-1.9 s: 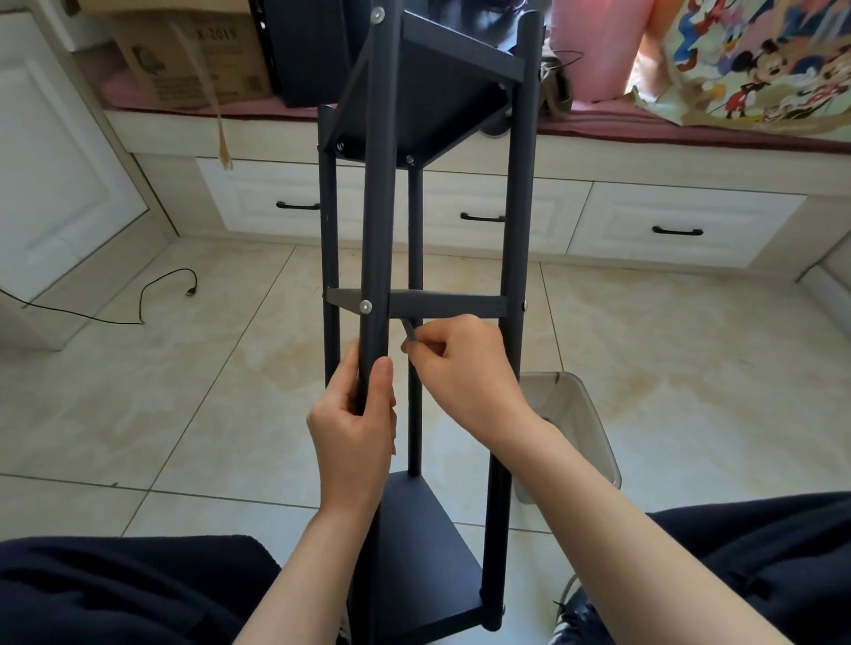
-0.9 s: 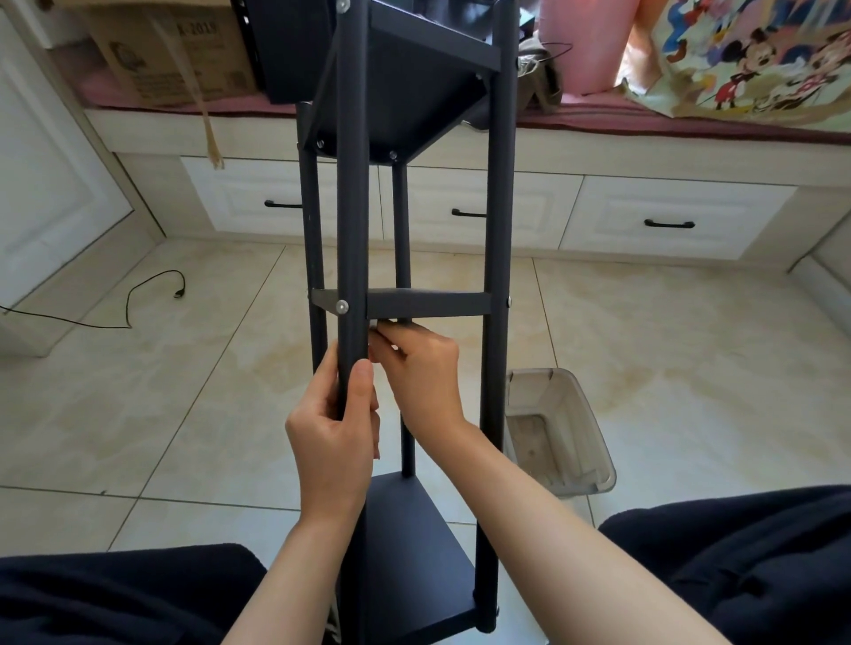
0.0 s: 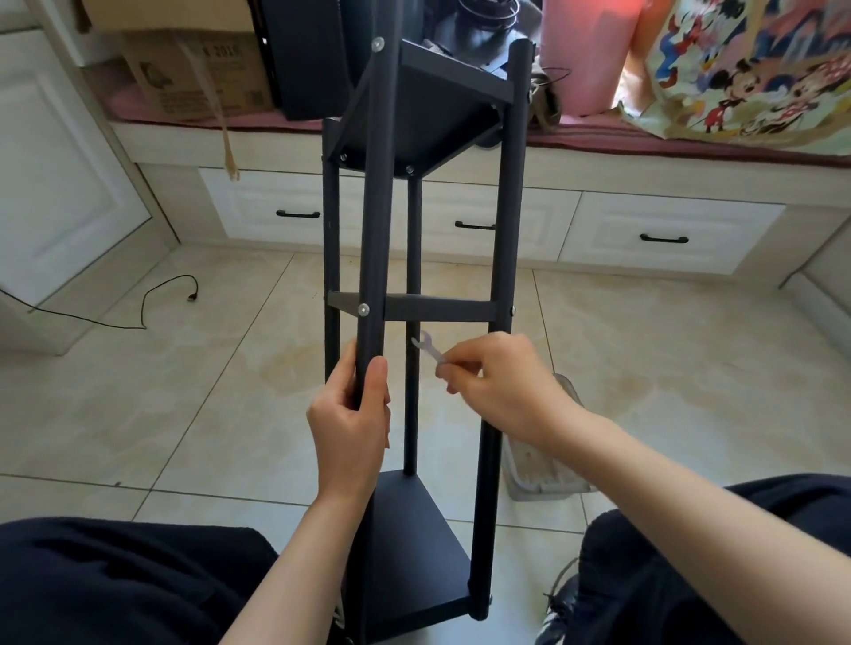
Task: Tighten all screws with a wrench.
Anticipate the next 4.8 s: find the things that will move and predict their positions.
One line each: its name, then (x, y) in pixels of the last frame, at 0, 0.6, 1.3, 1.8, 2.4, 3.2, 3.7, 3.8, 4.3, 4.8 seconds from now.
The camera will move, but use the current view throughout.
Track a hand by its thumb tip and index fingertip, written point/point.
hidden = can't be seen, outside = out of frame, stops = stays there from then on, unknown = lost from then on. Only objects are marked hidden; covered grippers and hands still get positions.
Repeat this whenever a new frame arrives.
black three-tier shelving unit: (415, 309) (423, 308) (434, 302) (417, 302) (394, 305) (393, 305) (403, 305) (406, 305) (401, 300) (403, 298)
small silver wrench: (429, 348) (508, 243) (481, 229) (459, 218) (415, 226) (396, 213) (400, 217) (420, 217) (479, 343) (424, 340)
left hand: (375, 357)/(375, 336) (379, 360)/(372, 336) (378, 354)/(365, 334) (356, 347)/(356, 349) (445, 393)/(461, 394) (422, 387)/(432, 406) (413, 398)/(405, 387) (414, 397)/(408, 387) (412, 388)/(401, 374) (409, 382)/(398, 366)
right hand: (442, 360)/(432, 373) (502, 267)/(495, 271) (486, 243)/(482, 241) (450, 239)/(445, 243) (420, 243)/(414, 243) (404, 235)/(396, 235) (409, 246)/(397, 247) (421, 248)/(411, 249) (473, 361)/(475, 364) (422, 352)/(420, 358)

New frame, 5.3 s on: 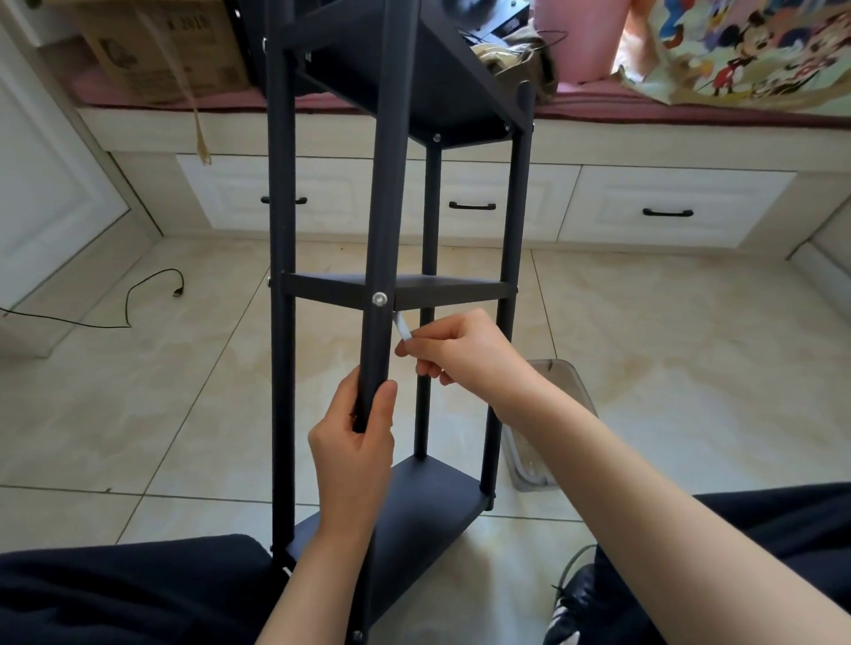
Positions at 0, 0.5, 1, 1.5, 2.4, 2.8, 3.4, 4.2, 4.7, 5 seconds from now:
black three-tier shelving unit: (394, 290) (401, 287) (404, 287) (414, 290) (406, 289) (405, 289) (399, 285) (391, 286) stops
small silver wrench: (403, 328) (411, 321) (399, 319) (399, 318) (398, 321) (390, 320) (371, 310) (379, 325) (371, 316) (374, 316)
left hand: (388, 385)/(382, 372) (386, 384)/(385, 373) (377, 375)/(379, 378) (363, 384)/(365, 386) (356, 380)/(360, 388) (358, 381)/(359, 382) (345, 374)/(347, 370) stops
right hand: (408, 340)/(396, 347) (403, 333)/(389, 336) (385, 330)/(379, 332) (371, 325)/(366, 322) (388, 333)/(377, 340) (375, 332)/(367, 331) (360, 321)/(356, 319) (370, 343)/(364, 350) (365, 327)/(351, 334) (372, 329)/(360, 327)

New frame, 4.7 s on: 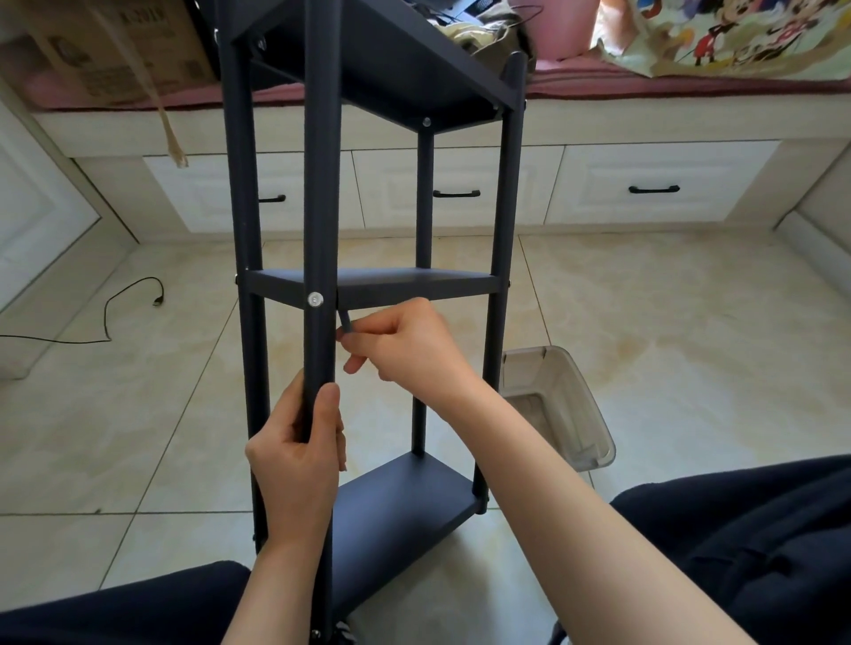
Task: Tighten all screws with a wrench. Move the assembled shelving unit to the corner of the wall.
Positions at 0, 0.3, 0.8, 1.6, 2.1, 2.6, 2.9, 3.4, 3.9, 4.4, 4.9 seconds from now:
black three-tier shelving unit: (372, 283) (372, 283) (373, 285) (390, 287) (400, 289) (391, 289) (393, 288) (400, 296) (429, 305) (422, 300) (371, 276)
small silver wrench: (344, 321) (348, 320) (336, 320) (371, 345) (550, 437) (556, 433) (550, 434) (541, 447) stops
left hand: (327, 386)/(334, 375) (325, 384)/(334, 377) (321, 388)/(331, 386) (343, 384)/(349, 380) (358, 390)/(365, 388) (354, 388)/(357, 390) (357, 389)/(359, 392) (368, 408)/(371, 396) (385, 430)/(385, 436) (356, 266)/(311, 219) (249, 261)/(221, 209)
right hand: (347, 329)/(333, 337) (354, 330)/(343, 329) (339, 327)/(334, 319) (373, 363)/(366, 365) (551, 438)/(547, 448) (568, 450)/(562, 454) (558, 444)/(559, 451) (528, 304)/(546, 282) (564, 244)/(570, 242) (557, 239)/(560, 227) (506, 212)/(519, 178)

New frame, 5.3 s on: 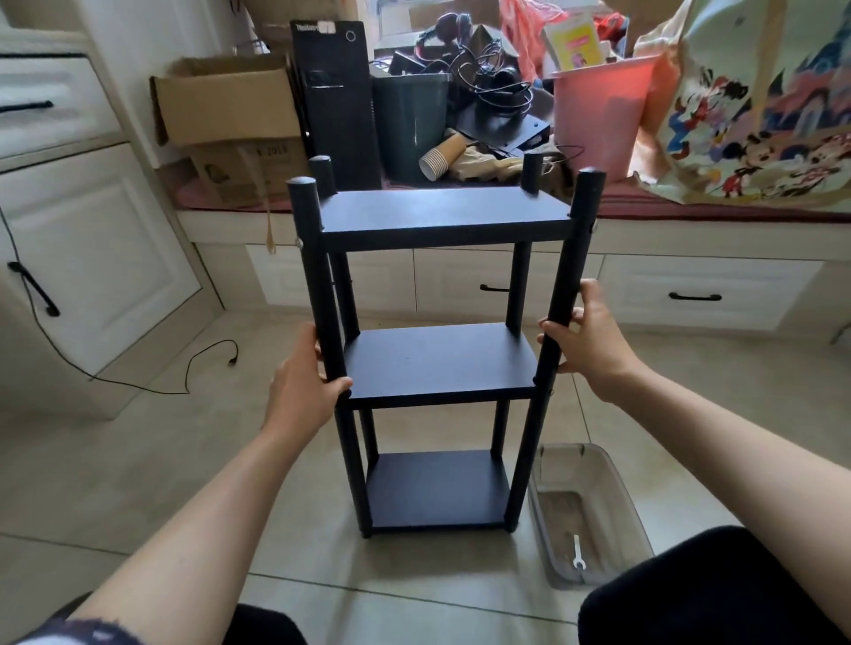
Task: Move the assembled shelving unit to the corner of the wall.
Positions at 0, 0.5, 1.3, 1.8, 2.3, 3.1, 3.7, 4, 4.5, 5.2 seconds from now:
black three-tier shelving unit: (439, 362) (437, 372) (439, 380) (437, 307) (433, 236) outside outside outside hidden outside
left hand: (348, 381)/(334, 343) (344, 383)/(329, 358) (324, 252)/(325, 240) (332, 178)/(343, 198) (353, 174)/(359, 194) outside outside outside outside outside
right hand: (544, 321)/(555, 296) (541, 342)/(544, 313) (558, 227)/(558, 227) (521, 174)/(520, 182) (510, 167)/(510, 189) outside unknown

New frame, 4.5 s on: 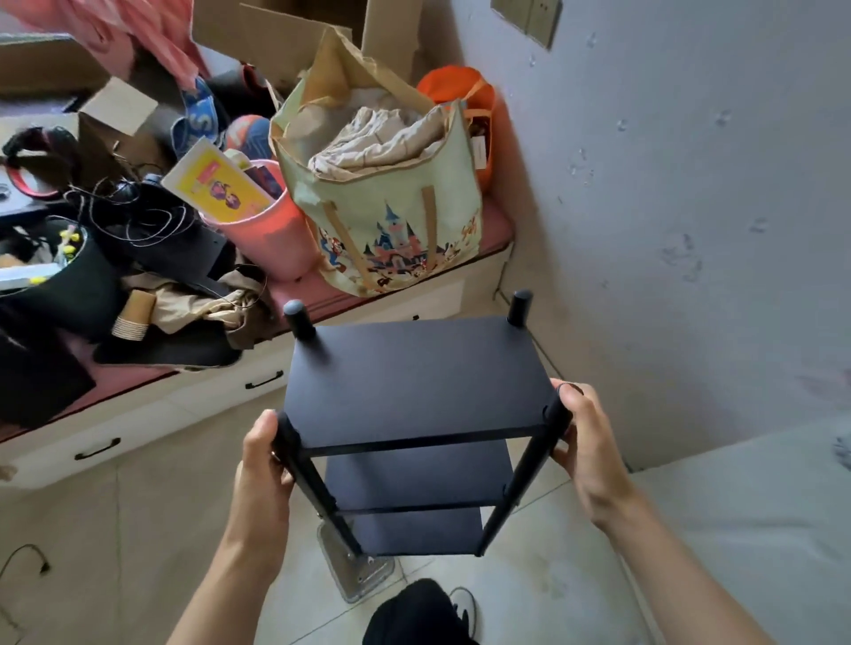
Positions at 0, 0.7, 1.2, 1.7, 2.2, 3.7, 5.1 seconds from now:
black three-tier shelving unit: (419, 426) (498, 278) (542, 245) (537, 256) (531, 265) (526, 272) (540, 268)
left hand: (273, 407)/(304, 434) (422, 249)/(435, 262) (479, 252)/(473, 248) (480, 263)/(478, 253) (480, 260)/(481, 250) (490, 267)/(482, 268) (510, 248)/(509, 250)
right hand: (562, 392)/(539, 390) (595, 256)/(589, 277) (605, 268)/(618, 266) (583, 294)/(591, 283) (565, 304)/(565, 301) (583, 265)/(582, 270) (574, 292)/(581, 294)

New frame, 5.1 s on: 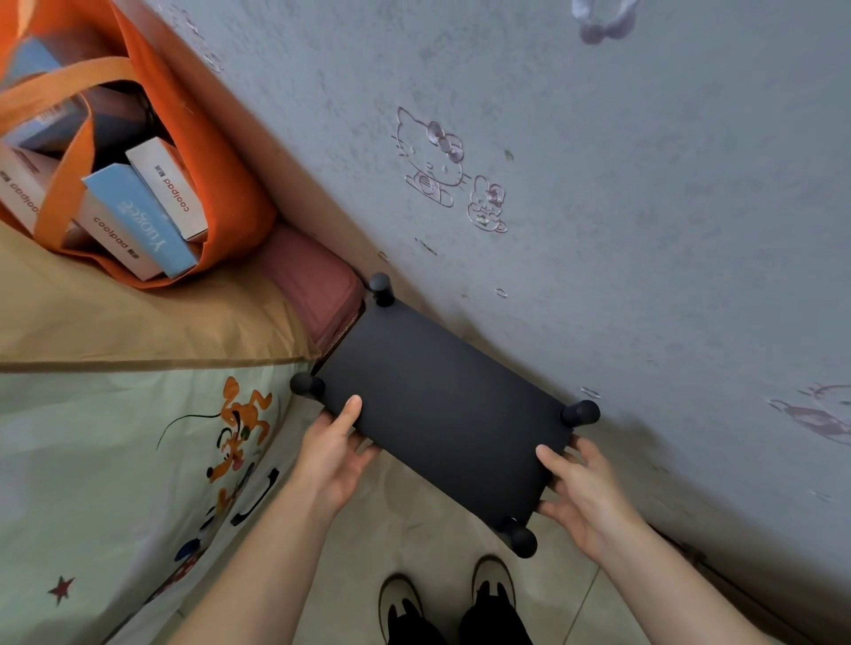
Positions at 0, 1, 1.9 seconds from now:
black three-tier shelving unit: (443, 411) (417, 370) (418, 368)
left hand: (362, 398)/(362, 385) (357, 383)/(351, 364) (360, 385)/(366, 379)
right hand: (537, 452)/(545, 433) (530, 351)/(531, 367) (533, 361)/(536, 367)

